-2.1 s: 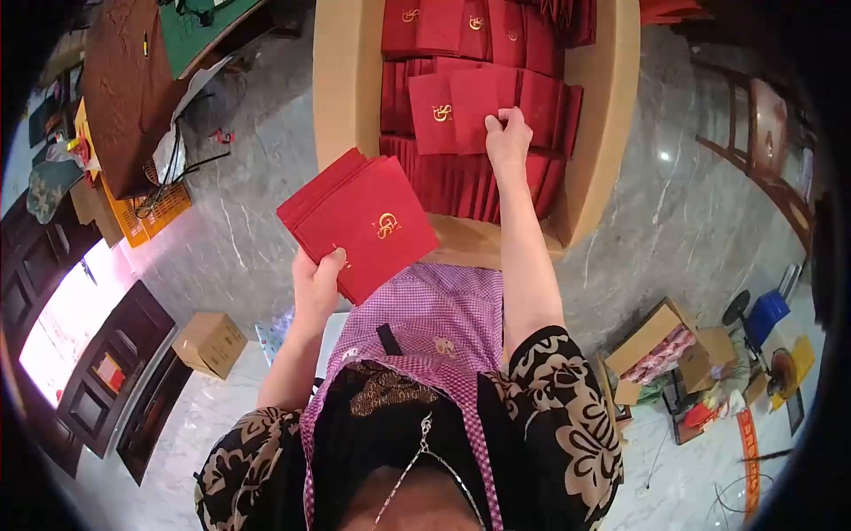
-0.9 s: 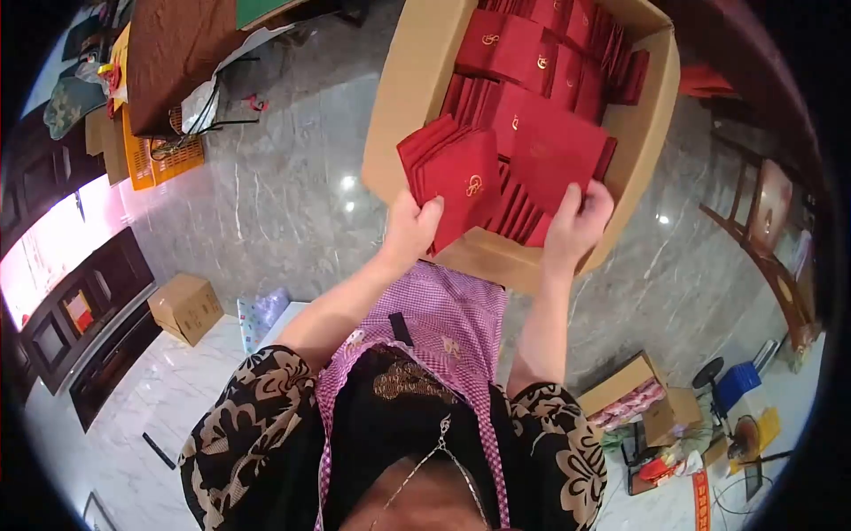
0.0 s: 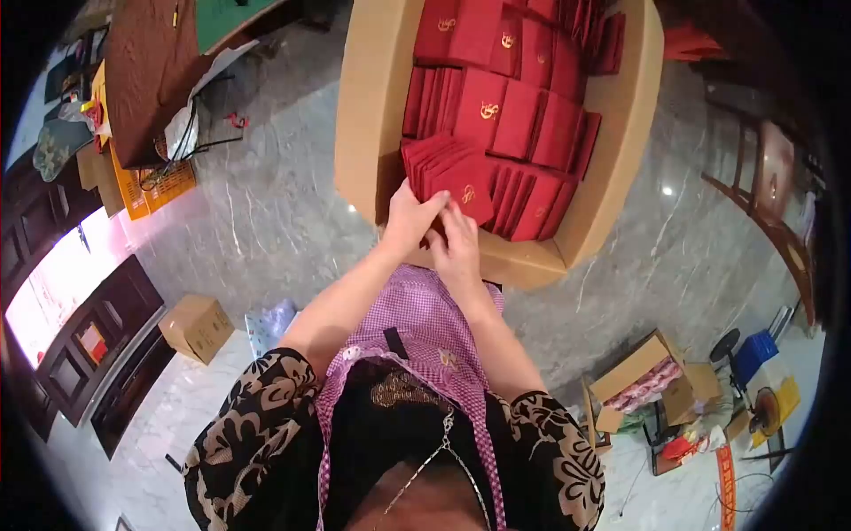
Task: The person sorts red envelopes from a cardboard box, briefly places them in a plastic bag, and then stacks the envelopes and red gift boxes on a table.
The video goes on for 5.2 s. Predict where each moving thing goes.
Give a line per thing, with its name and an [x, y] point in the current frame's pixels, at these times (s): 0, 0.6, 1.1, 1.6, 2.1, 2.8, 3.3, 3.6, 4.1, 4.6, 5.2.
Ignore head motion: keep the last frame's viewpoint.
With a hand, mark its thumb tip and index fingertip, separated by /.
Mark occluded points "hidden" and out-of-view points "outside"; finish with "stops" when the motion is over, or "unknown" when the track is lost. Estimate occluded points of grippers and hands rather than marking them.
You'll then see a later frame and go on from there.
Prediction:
stack of red envelopes with gold logo: [449, 177] [434, 402] [511, 403] [658, 439] [720, 431] [785, 339] hidden hidden hidden hidden hidden
left hand: [445, 193]/[433, 175] [401, 408]/[418, 374] [480, 435]/[485, 372] [642, 457]/[661, 425] [712, 455]/[741, 402] [791, 345]/[792, 302] unknown
right hand: [434, 233]/[443, 204] [427, 437]/[446, 353] [525, 420]/[532, 381] [644, 449]/[662, 419] [714, 436]/[730, 415] [774, 365]/[782, 332] unknown

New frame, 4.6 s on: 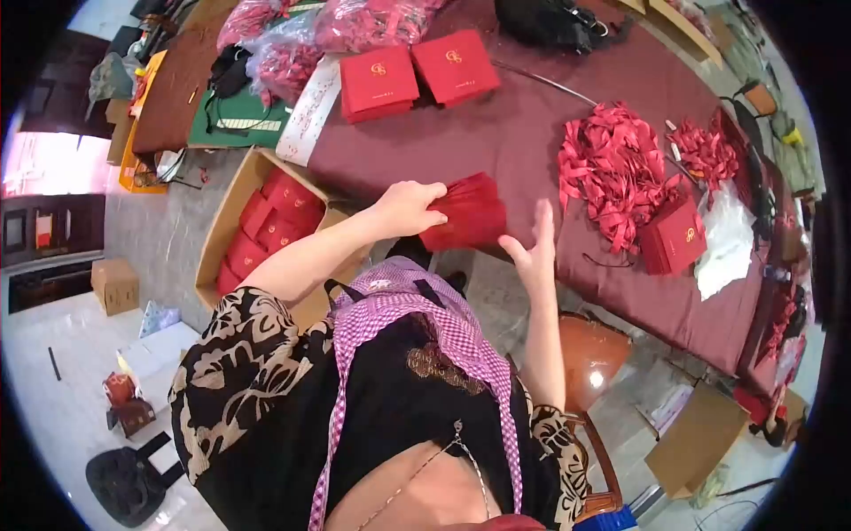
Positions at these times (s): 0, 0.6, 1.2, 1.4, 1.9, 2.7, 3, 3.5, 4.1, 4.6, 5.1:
stack of red envelopes with gold logo: [464, 212] [432, 145] [432, 144] [438, 138] [457, 140] [450, 170] [444, 179] [430, 163] [426, 150] [381, 134] [369, 126]
left hand: [440, 216]/[439, 200] [418, 159]/[426, 119] [422, 149]/[422, 134] [422, 124]/[417, 102] [437, 111]/[442, 122] [431, 134]/[435, 144] [426, 141]/[434, 151] [405, 134]/[409, 147] [331, 84]/[333, 102] [353, 69]/[355, 87] [353, 69]/[353, 83]
right hand: [498, 238]/[536, 203] [454, 165]/[453, 148] [450, 161]/[457, 140] [458, 145]/[472, 131] [472, 153]/[483, 144] [486, 142]/[480, 152] [478, 147]/[473, 161] [445, 156]/[451, 153] [440, 143]/[445, 134] [398, 125]/[409, 103] [383, 119]/[389, 104]

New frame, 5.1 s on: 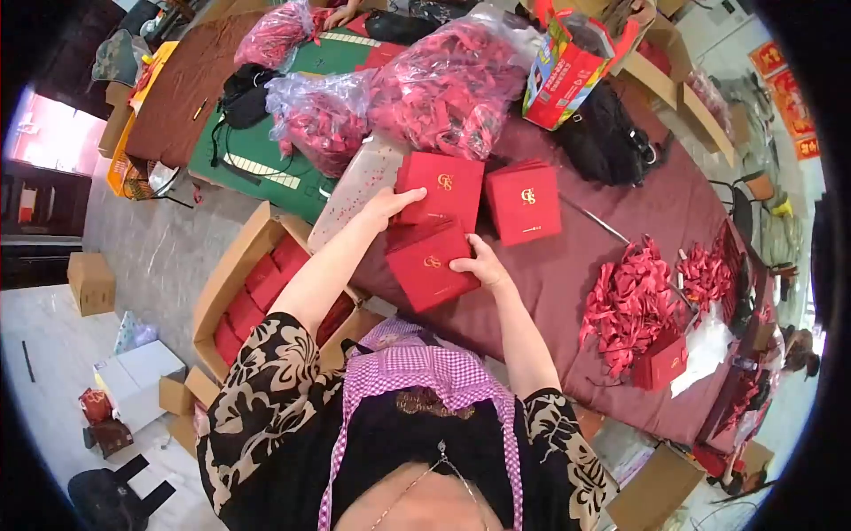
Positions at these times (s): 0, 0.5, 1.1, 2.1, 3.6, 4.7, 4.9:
stack of red envelopes with gold logo: [432, 263] [399, 243] [445, 267] [446, 267] [451, 274] stops
tall stack of red envelopes: [439, 191] [405, 171] stops
left hand: [425, 191]/[414, 194] [395, 169]/[385, 162] [379, 171]/[362, 168] [441, 285]/[439, 279] [431, 282]/[427, 286] [443, 338]/[425, 336] [430, 305]/[411, 306]
right hand: [452, 264]/[454, 237] [417, 245]/[418, 218] [463, 261]/[459, 242] [500, 266]/[508, 243] [574, 253]/[578, 246] [610, 377]/[609, 370] [564, 337]/[562, 321]

